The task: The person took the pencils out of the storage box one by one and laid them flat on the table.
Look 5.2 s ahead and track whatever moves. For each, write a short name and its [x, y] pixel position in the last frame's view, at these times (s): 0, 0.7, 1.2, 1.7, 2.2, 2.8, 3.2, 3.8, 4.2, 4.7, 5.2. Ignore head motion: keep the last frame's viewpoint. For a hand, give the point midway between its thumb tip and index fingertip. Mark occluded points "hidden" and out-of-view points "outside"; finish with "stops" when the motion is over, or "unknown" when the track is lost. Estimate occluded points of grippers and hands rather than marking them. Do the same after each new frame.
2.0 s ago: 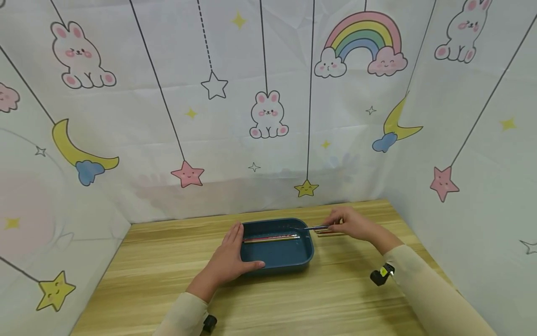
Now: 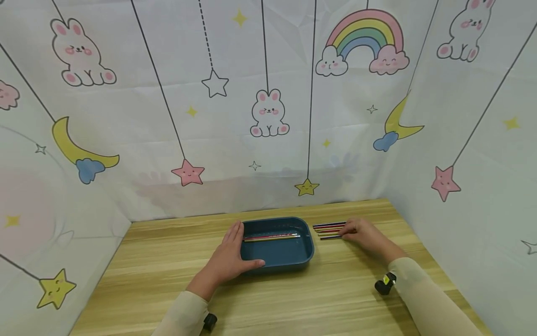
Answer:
right hand: [333, 234] [333, 234] [332, 233] [320, 226] [292, 227] [269, 235] [265, 239] [263, 241] [264, 241] stops

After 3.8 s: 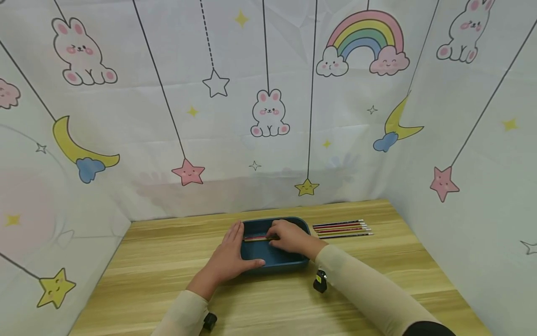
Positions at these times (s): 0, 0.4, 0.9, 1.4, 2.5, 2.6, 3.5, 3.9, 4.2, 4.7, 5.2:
yellow striped pencil: [271, 240] [271, 240] [270, 242] [270, 245] [268, 242] [270, 241] [293, 232] [309, 228] [318, 227] [331, 227] [342, 228]
right hand: [263, 241] [264, 241] [263, 242] [261, 244] [262, 241] [262, 240] [286, 231] [302, 229] [310, 228] [322, 226] [335, 227]

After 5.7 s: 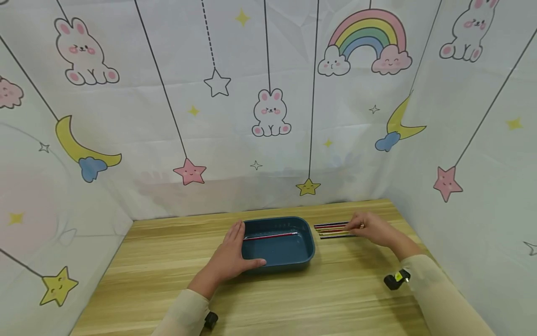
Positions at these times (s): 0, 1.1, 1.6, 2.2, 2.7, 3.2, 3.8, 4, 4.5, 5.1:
right hand: [340, 230] [338, 236] [339, 235] [338, 234] [337, 233] [321, 228] [292, 229] [283, 229] [272, 233] [263, 234]

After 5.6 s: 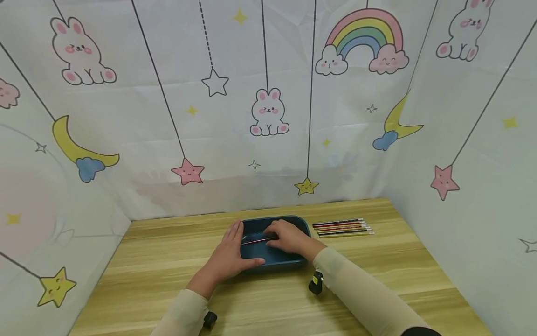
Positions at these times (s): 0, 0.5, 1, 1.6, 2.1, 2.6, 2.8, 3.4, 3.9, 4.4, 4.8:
red striped pencil: [268, 239] [270, 240] [269, 244] [269, 246] [268, 246] [268, 244] [268, 241] [280, 233] [295, 231] [308, 227] [317, 223]
right hand: [260, 238] [260, 242] [259, 244] [260, 246] [260, 245] [261, 243] [262, 241] [274, 232] [290, 231] [303, 227] [311, 223]

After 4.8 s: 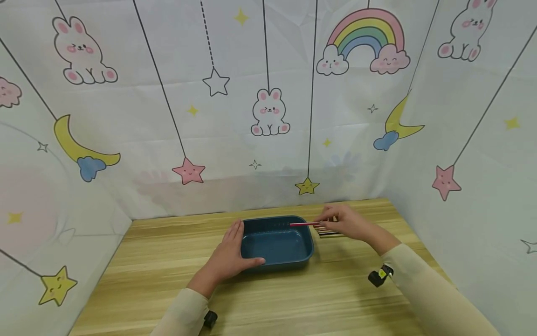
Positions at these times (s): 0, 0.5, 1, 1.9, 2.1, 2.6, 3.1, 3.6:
red striped pencil: [318, 223] [328, 224] [338, 225] [346, 231] [347, 232] [348, 237] stops
right hand: [312, 223] [321, 223] [331, 224] [339, 230] [340, 232] stops

